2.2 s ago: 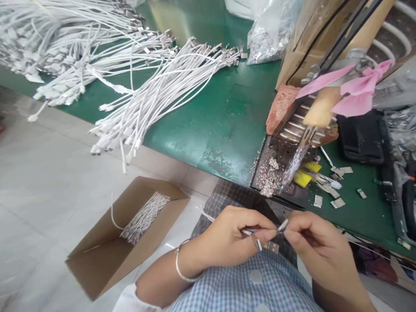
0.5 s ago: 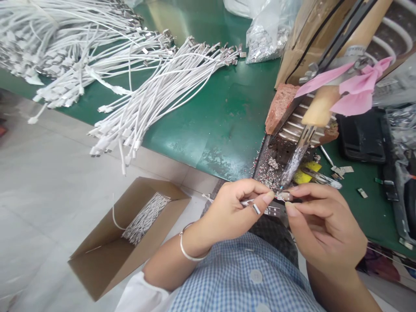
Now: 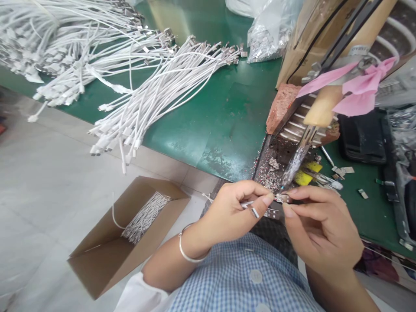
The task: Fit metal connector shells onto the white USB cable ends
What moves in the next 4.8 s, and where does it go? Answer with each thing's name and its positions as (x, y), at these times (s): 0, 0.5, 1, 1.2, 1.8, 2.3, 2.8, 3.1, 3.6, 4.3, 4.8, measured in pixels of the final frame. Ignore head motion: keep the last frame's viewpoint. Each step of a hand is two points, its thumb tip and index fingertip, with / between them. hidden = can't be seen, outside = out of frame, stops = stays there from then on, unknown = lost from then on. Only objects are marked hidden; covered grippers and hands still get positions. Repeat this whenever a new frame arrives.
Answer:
small bunch of white USB cables: (250, 206) (250, 214) (250, 219) (250, 220) (251, 225) (251, 234) (257, 238) (263, 243) (259, 233) (255, 212) (256, 198)
left hand: (273, 200)/(271, 208) (272, 206)/(271, 215) (272, 211)/(271, 221) (273, 214)/(271, 223) (275, 218)/(269, 233) (273, 229)/(274, 240) (270, 230)/(270, 238) (268, 251)/(269, 246) (276, 236)/(274, 241) (266, 215)/(267, 222) (269, 197)/(267, 201)
right hand: (285, 208)/(288, 210) (291, 219)/(294, 225) (293, 228)/(298, 237) (292, 228)/(298, 237) (296, 235)/(301, 245) (295, 229)/(300, 240) (292, 249)/(292, 248) (280, 246)/(277, 249) (287, 227)/(290, 231) (295, 220)/(302, 222) (290, 210)/(292, 213)

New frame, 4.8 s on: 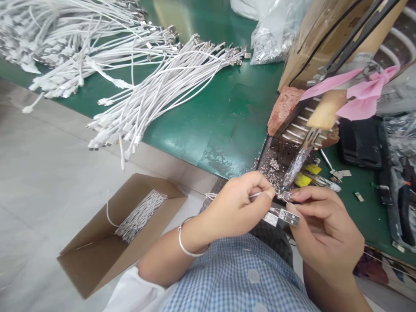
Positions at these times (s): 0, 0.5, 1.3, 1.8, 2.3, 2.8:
small bunch of white USB cables: (256, 198) (256, 198) (255, 200) (256, 204) (257, 205) (256, 209)
left hand: (269, 197)/(268, 201) (273, 193)/(269, 202) (266, 200)/(266, 205) (270, 201)/(269, 209) (271, 203)/(270, 210) (266, 208)/(266, 215)

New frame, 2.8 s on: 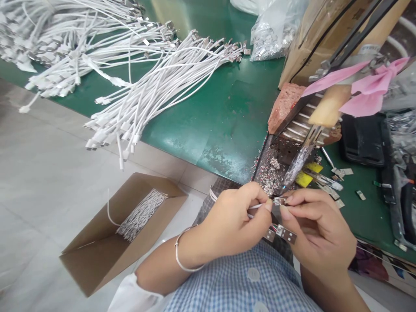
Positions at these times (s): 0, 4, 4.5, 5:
small bunch of white USB cables: hidden (117, 81) (173, 195) (199, 214)
left hand: (267, 208)/(266, 214) (95, 49)/(112, 76) (177, 221)/(187, 227) (191, 260)/(197, 234)

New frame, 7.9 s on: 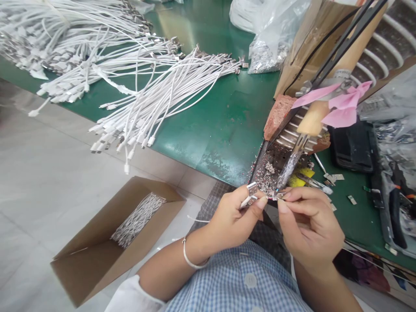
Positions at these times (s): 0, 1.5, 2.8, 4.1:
small bunch of white USB cables: (246, 203) (245, 204) (242, 210) (244, 212)
left hand: (265, 201)/(266, 210) (266, 202)/(266, 211) (262, 208)/(260, 219) (265, 211)/(259, 224)
right hand: (280, 205)/(284, 210) (280, 207)/(283, 212) (278, 216)/(280, 222) (283, 225)/(285, 231)

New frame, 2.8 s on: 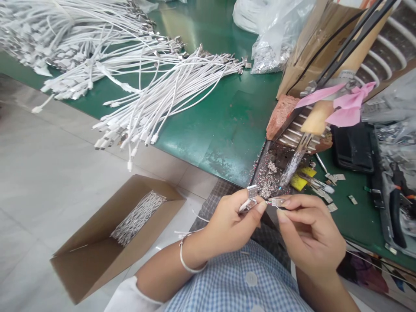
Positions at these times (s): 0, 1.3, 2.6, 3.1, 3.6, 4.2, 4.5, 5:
small bunch of white USB cables: (244, 207) (246, 209) (248, 229) (249, 230) (248, 231) (248, 229) (246, 225) (246, 226)
left hand: (264, 205)/(262, 216) (267, 209)/(261, 221) (265, 231)/(260, 239) (265, 233)/(261, 239) (271, 233)/(259, 242) (269, 229)/(259, 238) (266, 225)/(259, 231) (266, 225)/(259, 230)
right hand: (280, 214)/(282, 219) (284, 223)/(287, 228) (284, 228)/(290, 246) (283, 226)/(286, 241) (285, 227)/(285, 243) (285, 225)/(285, 244) stops

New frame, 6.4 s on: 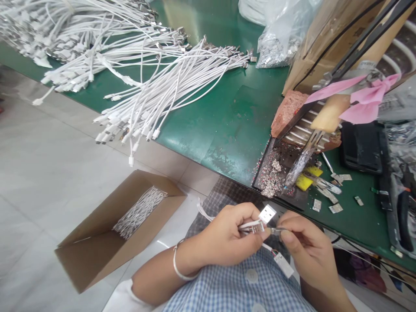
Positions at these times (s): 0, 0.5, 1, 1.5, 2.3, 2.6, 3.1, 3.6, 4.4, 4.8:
small bunch of white USB cables: (248, 226) (247, 227) (248, 228) (252, 237) (252, 217) (253, 202) (254, 193) (254, 193) (255, 197) (254, 204)
left hand: (268, 233)/(258, 236) (267, 232)/(256, 237) (265, 234)/(257, 238) (275, 245)/(267, 246) (268, 215)/(262, 222) (273, 201)/(265, 211) (276, 192)/(268, 200) (277, 193)/(268, 201) (280, 192)/(270, 200) (272, 199)/(267, 208)
right hand: (282, 231)/(279, 238) (282, 229)/(280, 242) (282, 230)/(281, 243) (287, 234)/(281, 243) (295, 228)/(290, 223) (289, 213)/(293, 215) (288, 205)/(291, 208) (290, 208)/(295, 212) (290, 209)/(297, 220) (288, 217)/(294, 227)

